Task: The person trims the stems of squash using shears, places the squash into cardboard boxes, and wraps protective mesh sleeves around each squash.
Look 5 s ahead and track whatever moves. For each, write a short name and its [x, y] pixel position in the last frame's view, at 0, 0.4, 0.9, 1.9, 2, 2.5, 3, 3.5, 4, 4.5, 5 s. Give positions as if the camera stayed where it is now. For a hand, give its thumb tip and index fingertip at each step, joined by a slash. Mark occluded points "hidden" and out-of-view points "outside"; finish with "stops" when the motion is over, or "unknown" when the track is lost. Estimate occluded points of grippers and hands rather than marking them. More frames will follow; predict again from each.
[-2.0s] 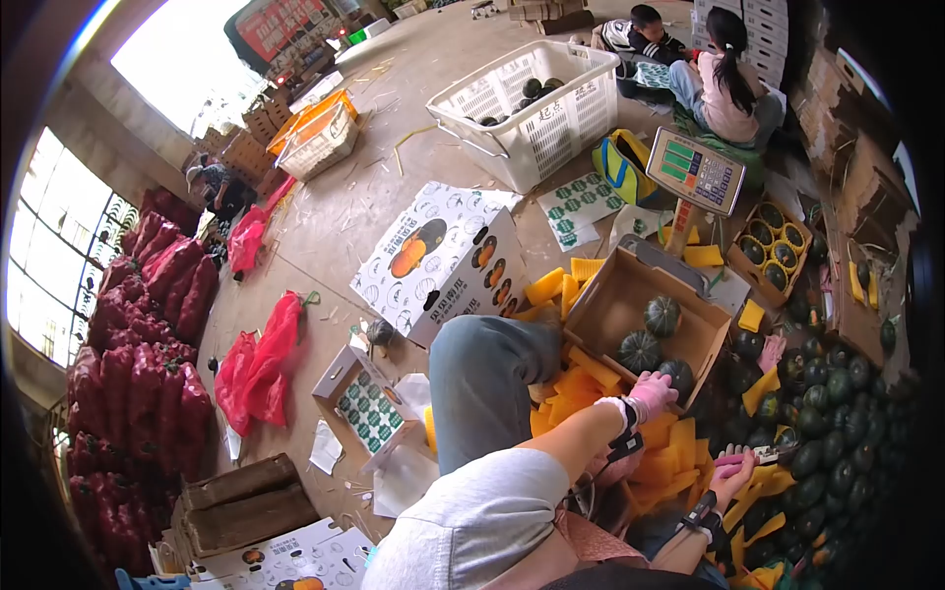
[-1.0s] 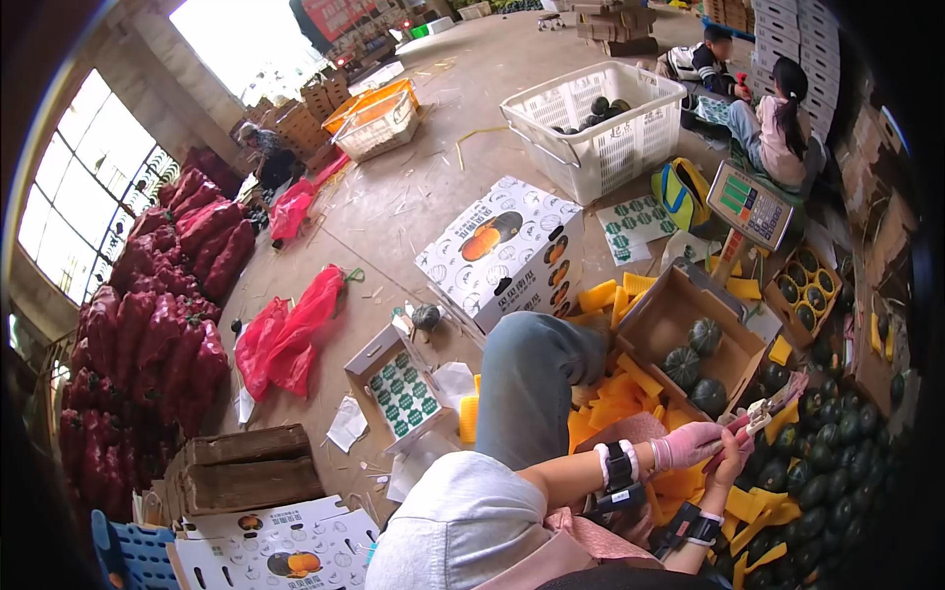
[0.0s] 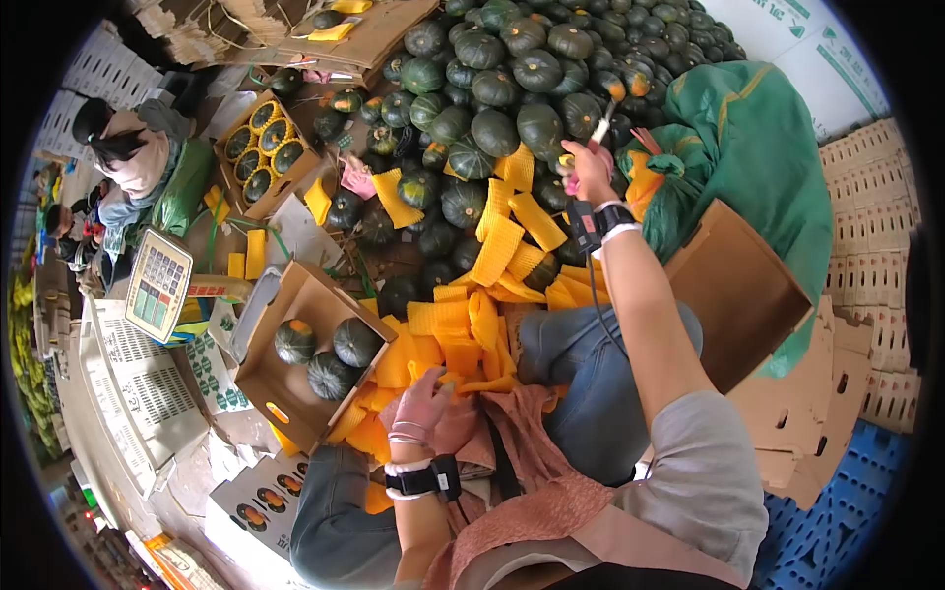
pink-handled shears: [600, 136] [567, 126] [514, 115] [583, 124] [599, 133] [507, 134] [490, 132] [444, 143] [365, 245] [615, 99] [603, 87]
large green squash: [580, 115] [538, 128] [472, 142] [312, 303] [310, 304] [318, 305] stops
striped green squash: [471, 156] [471, 156] [471, 156] [471, 156] [471, 156] [471, 156] [457, 162] [421, 177] [271, 371] [272, 374] [263, 369]
left hand: [450, 385]/[441, 368] [445, 360]/[429, 344] [466, 265]/[401, 224] [289, 298]/[286, 305] [302, 300]/[281, 299] [317, 310]/[292, 290] [403, 328]/[388, 309] [455, 304]/[413, 260] [289, 367]/[266, 364] [271, 376]/[258, 385] [289, 347]/[250, 356]
right hand: [562, 140]/[571, 149] [554, 130]/[542, 134] [499, 144]/[488, 122] [567, 163]/[574, 156] [587, 168]/[594, 166] [487, 154]/[502, 154] [461, 155]/[483, 155] [425, 183]/[434, 150] [380, 280]/[370, 252] [584, 125]/[599, 123] [572, 96]/[574, 102]

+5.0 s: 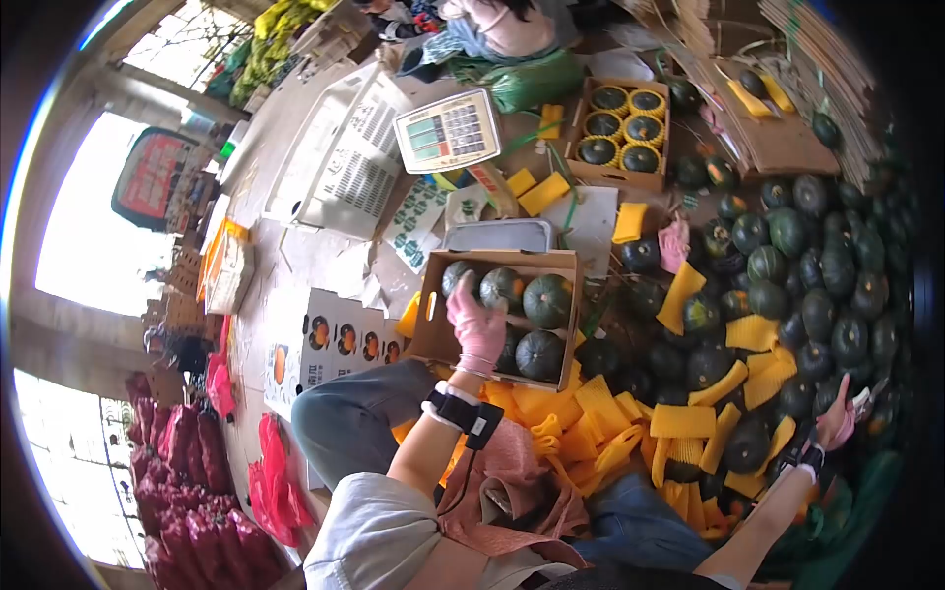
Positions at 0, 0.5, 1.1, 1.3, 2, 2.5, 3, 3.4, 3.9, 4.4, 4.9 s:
pink-handled shears: [861, 401] [856, 416] [846, 414] [851, 416] [642, 353] [704, 380] [679, 375] stops
small dark green squash: hidden hidden [821, 418] [818, 423] [438, 332] [450, 335] stops
yellow foam mesh sleeve: hidden hidden hidden hidden hidden hidden hidden hidden hidden [425, 445] [449, 435]
left hand: [502, 305]/[468, 274] [509, 316]/[488, 285] [532, 340]/[518, 307] [576, 371]/[573, 333] [450, 331]/[433, 316] [415, 354]/[416, 341] [464, 414]/[451, 388] [480, 406]/[482, 403] [448, 418]/[450, 415] [418, 471]/[435, 453] [462, 480]/[467, 464]
right hand: [842, 380]/[838, 383] [826, 407]/[826, 412] [820, 412]/[824, 417] [821, 410]/[823, 420] [603, 423]/[623, 373] [684, 366]/[687, 390] [667, 399]/[687, 381] [650, 413]/[676, 397] [536, 419]/[549, 415] [414, 474]/[420, 467] [465, 455]/[460, 435]

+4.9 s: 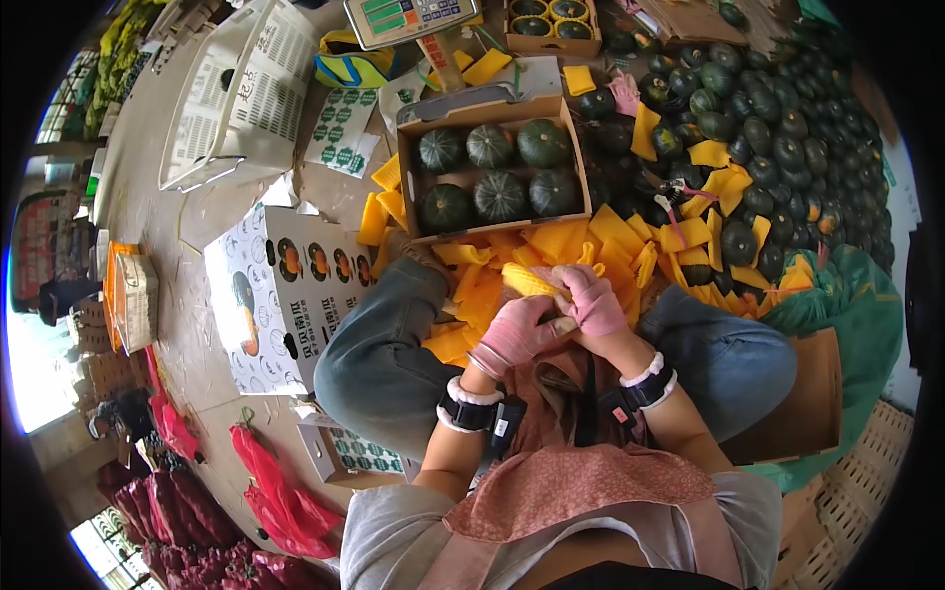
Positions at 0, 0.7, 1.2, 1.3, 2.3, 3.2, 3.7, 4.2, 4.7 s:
small dark green squash: [446, 208] [446, 208] [451, 199] [450, 200] [448, 206] [674, 145] [713, 168] stops
yellow foam mesh sleeve: [532, 282] [620, 299] [685, 324] [684, 321] [673, 290] [670, 334] [674, 332] [695, 317] [703, 302]
left hand: [573, 322]/[556, 312] [520, 261]/[491, 221] [469, 225]/[450, 178] [470, 221]/[449, 178] [464, 229]/[447, 178] [702, 132]/[683, 122] [730, 219]/[729, 203] [697, 279]/[711, 274] [701, 281]/[709, 273]
right hand: [557, 297]/[555, 268] [632, 295]/[630, 290] [664, 312]/[677, 310] [654, 350]/[661, 345] [673, 348]/[670, 345] [651, 358]/[634, 352] [656, 348]/[639, 340] [691, 351]/[687, 347] [703, 331]/[702, 330]

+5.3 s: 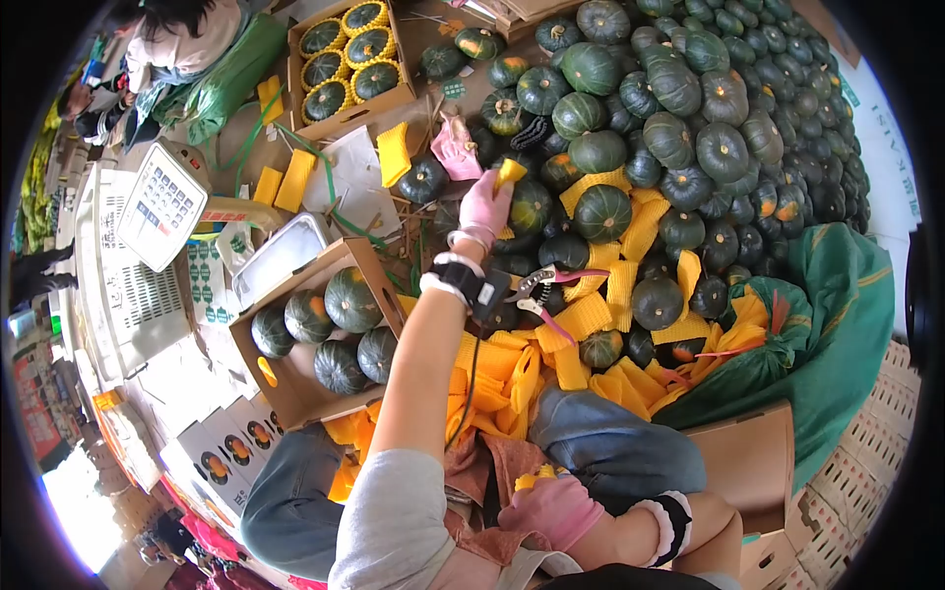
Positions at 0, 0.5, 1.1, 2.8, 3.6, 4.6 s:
green squash with an orange patch: [529, 205] [529, 205] [507, 165] [304, 386] stops
yellow foam mesh sleeve: [534, 478] [515, 478] [547, 457] [379, 518] [405, 543] [340, 422]
yellow foam mesh sleeve: [509, 177] [577, 261] [543, 275] stops
left hand: [512, 184]/[499, 174] [562, 250]/[563, 239] [535, 199]/[521, 149] [368, 537]/[366, 523] [394, 556]/[390, 544] [321, 404]/[322, 401]
right hand: [516, 521]/[520, 517] [500, 523]/[500, 516] [521, 515]/[515, 504] [405, 509]/[382, 495] [398, 524]/[384, 511] [342, 413]/[345, 412]

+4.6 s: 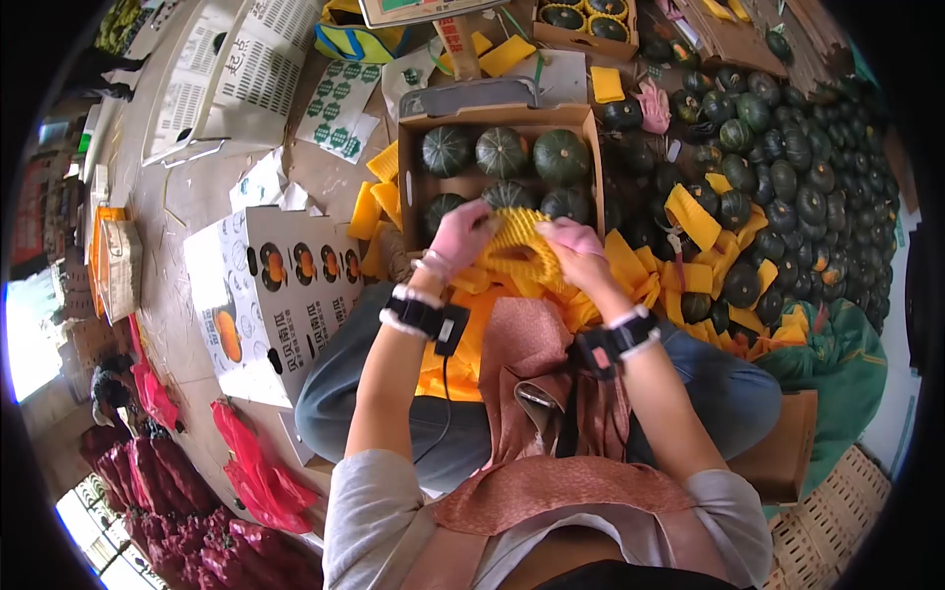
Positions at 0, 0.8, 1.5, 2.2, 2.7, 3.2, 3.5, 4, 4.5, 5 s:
ribbed dark green squash: [506, 199] [580, 244] [575, 233] [580, 225] [580, 223] [503, 214] [502, 203] [493, 206] stops
green squash with an orange patch: [444, 212] [444, 212] [444, 212] [444, 212] [444, 212] [445, 209] [446, 207] [447, 204] [528, 210] [528, 210]
yellow foam mesh sleeve: [517, 248] [584, 239] [575, 231] [579, 225] [578, 225] [497, 227] [502, 204] [488, 205] stops
yellow foam mesh sleeve: [691, 215] [691, 215] [691, 215] [691, 215] [691, 215] [691, 215] [691, 215] [690, 207] [618, 223] [582, 328]
left hand: [500, 224]/[495, 224] [558, 213]/[555, 209] [542, 192]/[547, 193] [569, 241]/[571, 199] [571, 251]/[573, 194] [474, 195]/[498, 177] [498, 205]/[489, 172] [468, 238]/[454, 192] [591, 258]/[585, 245] [587, 372]/[576, 358]
right hand: [543, 232]/[539, 235] [606, 230]/[608, 234] [610, 200]/[613, 190] [599, 229]/[608, 216] [601, 225]/[604, 212] [547, 209]/[540, 199] [531, 221]/[525, 187] [672, 218]/[678, 210] [619, 251]/[634, 243] [579, 366]/[590, 354]

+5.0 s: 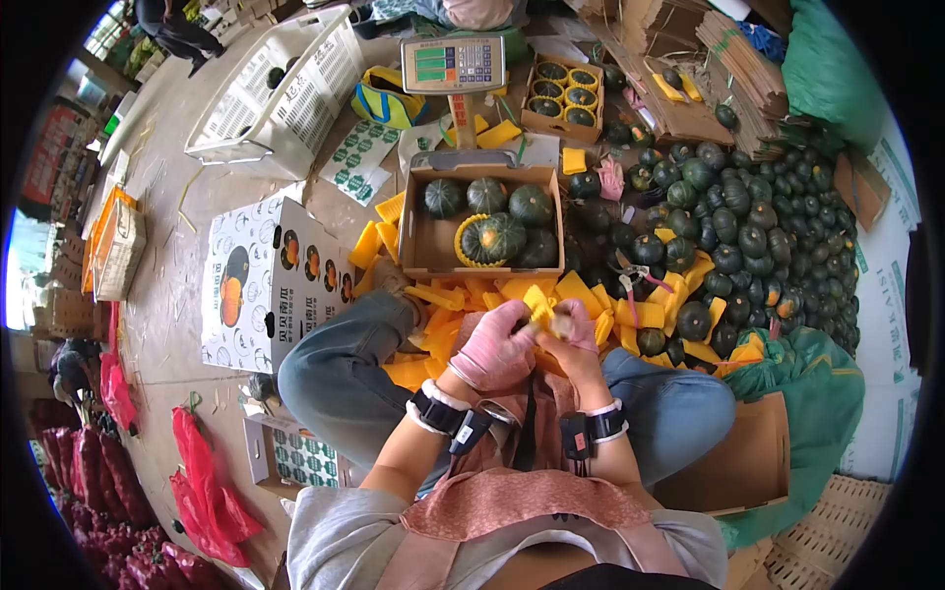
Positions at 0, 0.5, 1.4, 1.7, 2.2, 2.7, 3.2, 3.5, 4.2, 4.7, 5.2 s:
green squash with an orange patch: [501, 236] [501, 236] [501, 236] [501, 236] [491, 240] [480, 232] [480, 247] [478, 238] [451, 239] [435, 247] hidden
yellow foam mesh sleeve: [539, 308] [528, 327] [501, 385] [524, 308] [493, 235] [478, 225] [480, 243] [478, 234] [449, 242] [438, 240] hidden
left hand: [542, 330]/[533, 324] [501, 314]/[520, 306] [490, 346]/[508, 353] [509, 296]/[517, 302] [484, 222]/[482, 221] [461, 215]/[459, 216] [452, 229]/[455, 234] [453, 218]/[447, 215] [431, 265]/[452, 207] [420, 253]/[444, 225] [518, 183]/[517, 152]
right hand: [537, 336]/[546, 325] [549, 325]/[547, 302] [533, 399]/[520, 378] [571, 275]/[549, 275] [507, 226]/[508, 232] [496, 206]/[492, 205] [501, 221]/[494, 215] [501, 223]/[501, 217] [474, 236]/[471, 225] [448, 247]/[455, 234] [615, 142]/[621, 134]

